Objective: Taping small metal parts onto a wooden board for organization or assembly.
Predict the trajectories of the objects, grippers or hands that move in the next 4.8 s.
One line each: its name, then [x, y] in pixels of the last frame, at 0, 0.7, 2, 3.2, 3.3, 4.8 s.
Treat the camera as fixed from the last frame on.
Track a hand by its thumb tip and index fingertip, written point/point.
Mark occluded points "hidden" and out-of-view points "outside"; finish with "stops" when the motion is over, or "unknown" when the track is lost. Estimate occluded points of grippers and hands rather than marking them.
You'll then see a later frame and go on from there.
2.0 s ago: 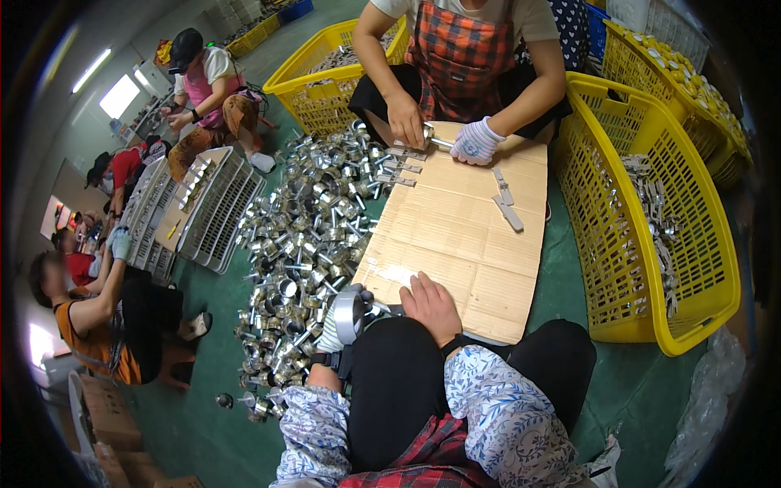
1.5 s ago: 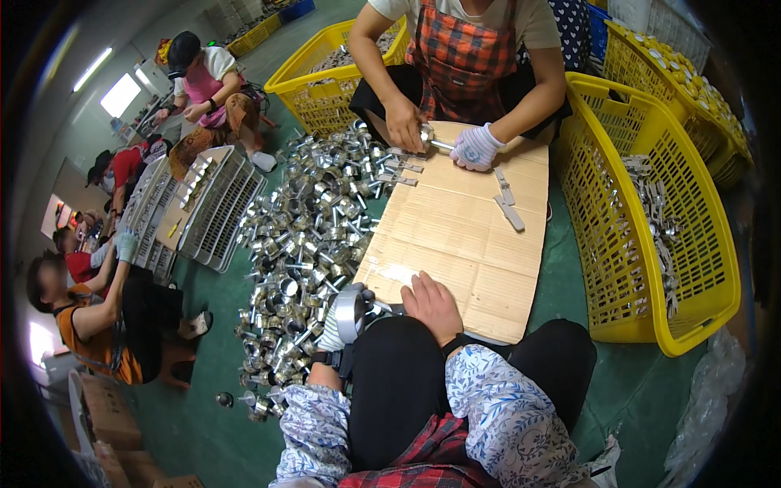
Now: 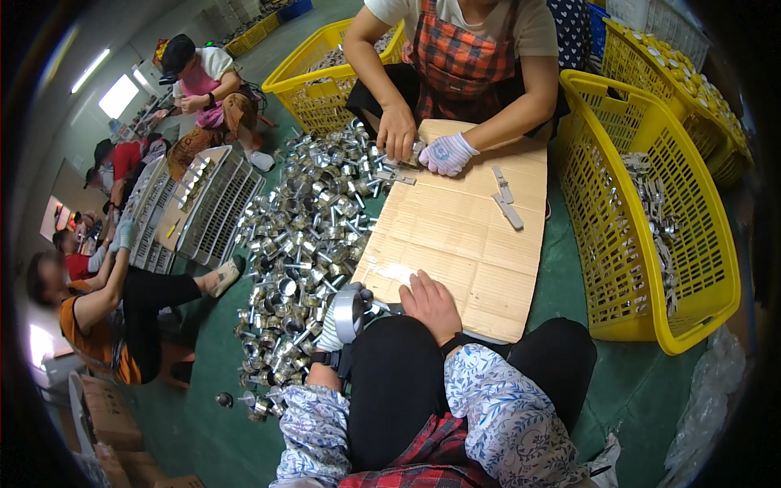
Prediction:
right hand: [412, 292]/[412, 287] [410, 292]/[410, 286] [411, 293]/[410, 284] [410, 307]/[404, 284] [410, 307]/[403, 284] [410, 311]/[397, 295]

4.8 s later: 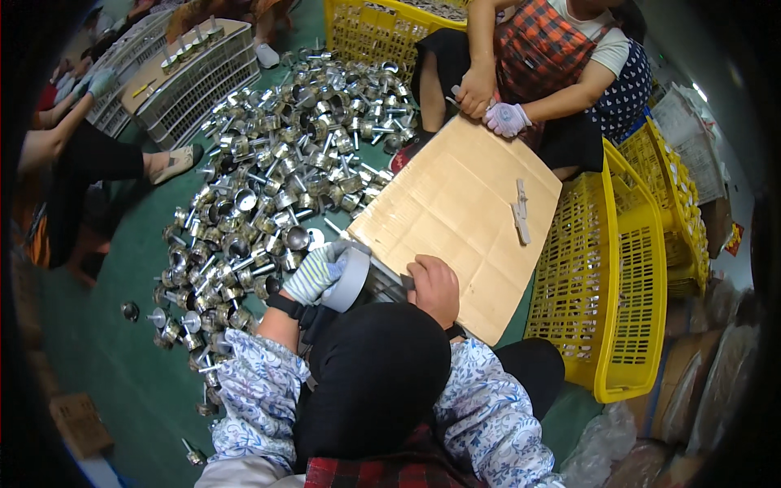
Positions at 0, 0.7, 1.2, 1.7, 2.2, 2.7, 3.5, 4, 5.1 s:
roll of clear tape: [347, 279] [340, 281] [331, 288] [331, 293] [331, 296] [294, 313] [463, 357] [516, 340] [458, 232]
small dark cutting blade: [406, 282] [400, 257] [357, 241] [362, 245] [368, 249] [374, 253] [546, 251] hidden [567, 193]
left hand: [350, 256]/[358, 246] [344, 263]/[361, 251] [326, 267]/[355, 259] [329, 273]/[356, 266] [333, 277]/[352, 267] [289, 290]/[302, 277] [485, 330]/[521, 307] [538, 318]/[559, 304] [476, 205]/[483, 192]
right hand: [414, 285]/[412, 264] [396, 254]/[402, 241] [364, 249]/[376, 249] [362, 260]/[369, 260] [371, 264]/[373, 264] [367, 258]/[375, 255] [514, 269]/[514, 270] [562, 257]/[557, 261] [547, 188]/[532, 192]

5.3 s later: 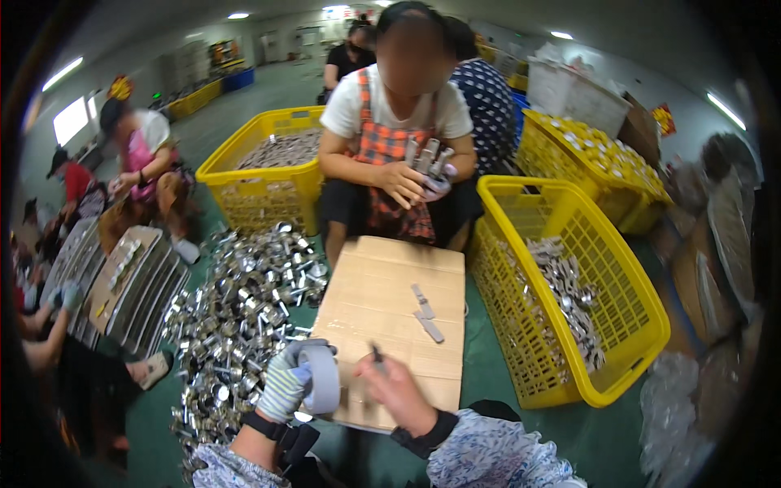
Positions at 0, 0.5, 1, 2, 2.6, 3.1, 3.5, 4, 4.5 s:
roll of clear tape: [320, 379] [337, 369] [335, 369] [339, 363] [333, 364] [335, 364] [327, 362] [326, 362] [319, 343]
small dark cutting blade: [377, 356] [371, 374] [350, 379] [361, 377] [357, 378] [357, 378] [356, 379] hidden hidden
left hand: [318, 357]/[322, 341] [340, 353]/[342, 333] [325, 356]/[325, 336] [334, 347]/[336, 328] [327, 348]/[330, 329] [329, 348]/[331, 329] [321, 344]/[324, 325] [328, 336]/[332, 324] [315, 312]/[332, 305]
right hand: [361, 360]/[355, 369] [356, 382]/[353, 385] [338, 385]/[336, 390] [347, 381]/[348, 388] [343, 382]/[343, 392] unknown

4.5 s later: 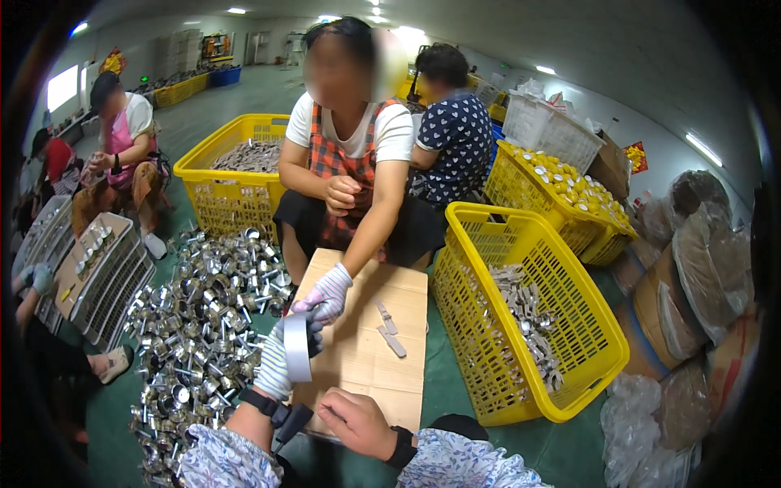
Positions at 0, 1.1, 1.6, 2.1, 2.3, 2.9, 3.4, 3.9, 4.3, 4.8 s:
roll of clear tape: [298, 348] [248, 420] [270, 439] [269, 437] [270, 438] [278, 445] stops
left hand: [296, 318]/[312, 313] [250, 407]/[256, 401] [277, 425]/[277, 416] [277, 425]/[274, 413] [272, 421]/[276, 416] [286, 435]/[280, 421] [280, 424]/[285, 421] stops
right hand: [320, 410]/[322, 404] [328, 417]/[331, 413] [329, 420]/[331, 414] [328, 421]/[328, 412] [328, 419]/[325, 406] [337, 422]/[332, 409] [333, 417]/[332, 407] stops

